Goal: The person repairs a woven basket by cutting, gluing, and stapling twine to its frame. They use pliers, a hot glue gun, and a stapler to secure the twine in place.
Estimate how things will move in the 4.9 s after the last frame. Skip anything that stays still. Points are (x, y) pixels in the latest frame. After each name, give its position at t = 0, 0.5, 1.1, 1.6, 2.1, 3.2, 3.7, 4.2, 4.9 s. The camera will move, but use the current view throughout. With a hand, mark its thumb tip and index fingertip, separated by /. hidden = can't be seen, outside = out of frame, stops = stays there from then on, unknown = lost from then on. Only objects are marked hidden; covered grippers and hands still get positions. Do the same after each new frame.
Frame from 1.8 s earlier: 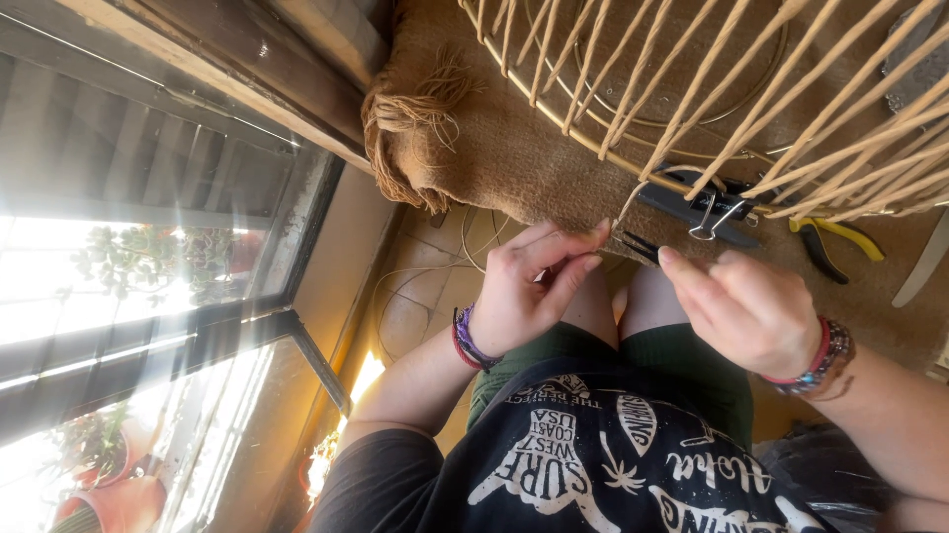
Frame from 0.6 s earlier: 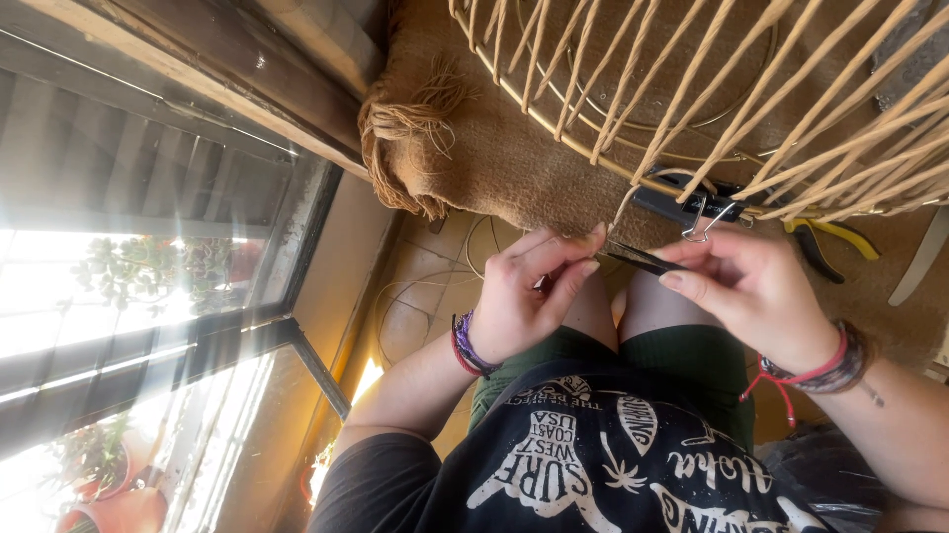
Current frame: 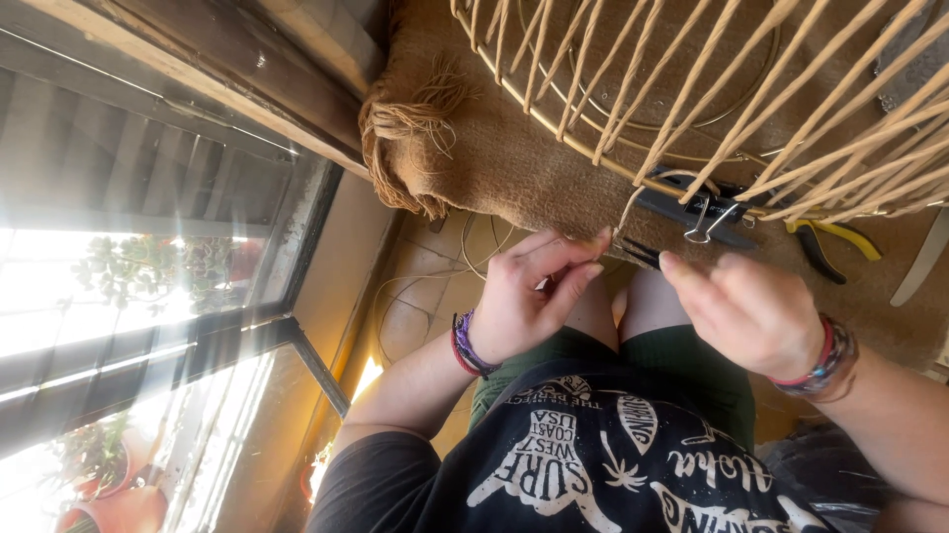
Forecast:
small black thread snips: (645, 255) (643, 261) (649, 261) (643, 258) (638, 252) (636, 268) (612, 249) (622, 250) (624, 249)
left hand: (596, 268)/(606, 244) (595, 266)/(604, 242) (594, 264)/(604, 240) (594, 265)/(603, 240) (595, 265)/(602, 240) (583, 250)/(590, 230) (592, 247)/(593, 241) stops
right hand: (684, 285)/(668, 266) (680, 262)/(665, 262) (674, 270)/(662, 261) (670, 274)/(661, 259) (678, 260)/(661, 257) (650, 268)/(653, 248) (667, 257)/(654, 254) (660, 256)/(655, 257) (651, 264)/(654, 255)

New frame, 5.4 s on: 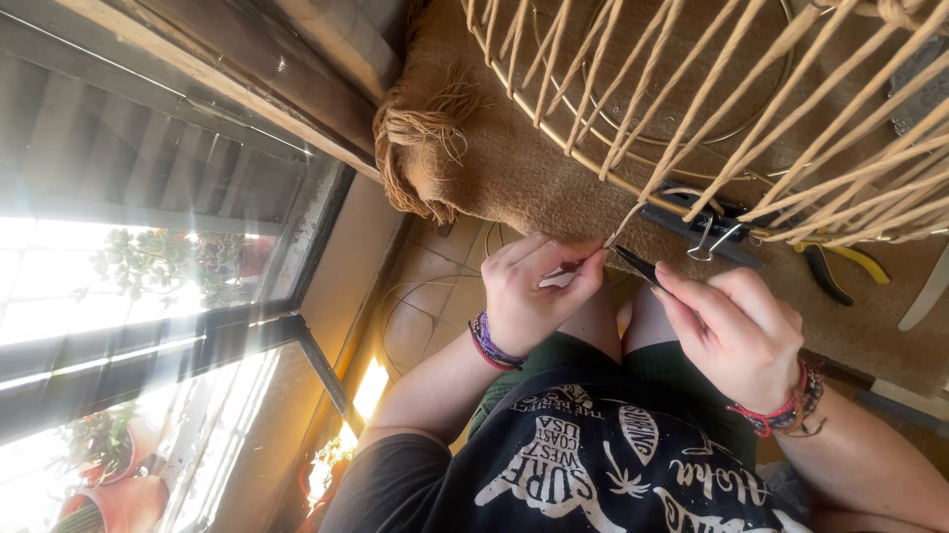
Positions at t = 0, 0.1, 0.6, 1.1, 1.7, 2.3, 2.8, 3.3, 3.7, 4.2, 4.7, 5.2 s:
small black thread snips: (642, 268) (651, 271) (803, 254) hidden hidden (879, 255) stops
dark grey and metal stapler: (694, 234) (694, 234) (694, 234) (694, 234) (700, 221) (642, 257) (632, 256) (633, 256) (629, 254) (654, 245) (673, 243) (671, 248)
tan twine strand: (615, 234) (621, 233) (611, 220) (616, 224) (607, 227) (603, 234) (602, 235) (602, 234) (607, 231) (597, 225) (613, 211) (610, 216)
left hand: (602, 249)/(596, 253) (606, 248)/(603, 252) (625, 252)/(611, 221) (618, 246)/(621, 234) (596, 250)/(608, 248) (587, 250)/(599, 260) (586, 257)/(587, 264) (584, 257)/(586, 262) (584, 257)/(589, 262) (587, 252)/(592, 243) (602, 224)/(592, 221) (583, 226)/(591, 224)
right hand: (662, 286)/(662, 273) (669, 286)/(668, 273) (783, 266)/(794, 247) (819, 241)/(843, 230) (720, 253)/(737, 193) (624, 273)/(628, 237) (620, 265)/(618, 224) (628, 258)/(619, 226) (616, 263)/(614, 222) (652, 259)/(657, 216) (671, 265)/(680, 226) (660, 262)/(663, 230)

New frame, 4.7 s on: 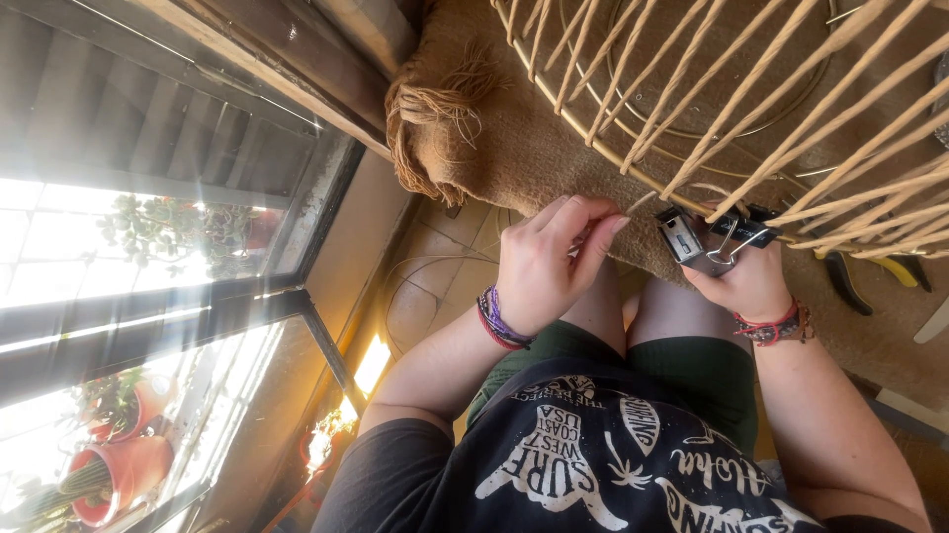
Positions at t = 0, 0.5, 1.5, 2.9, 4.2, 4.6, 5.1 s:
dark grey and metal stapler: (690, 241) (691, 248) (662, 243) (611, 223) (592, 213) (601, 219) (617, 221)
tan twine strand: (633, 207) (629, 212) (613, 213) stops
left hand: (620, 220)/(610, 216) (601, 220)/(609, 219) (591, 232)/(597, 227) stops
right hand: (684, 263)/(698, 223) (674, 259)/(680, 226) (663, 249)/(664, 232) (620, 244)/(625, 211) (631, 217)/(618, 205) (625, 222)/(619, 203) (617, 241)/(623, 208)

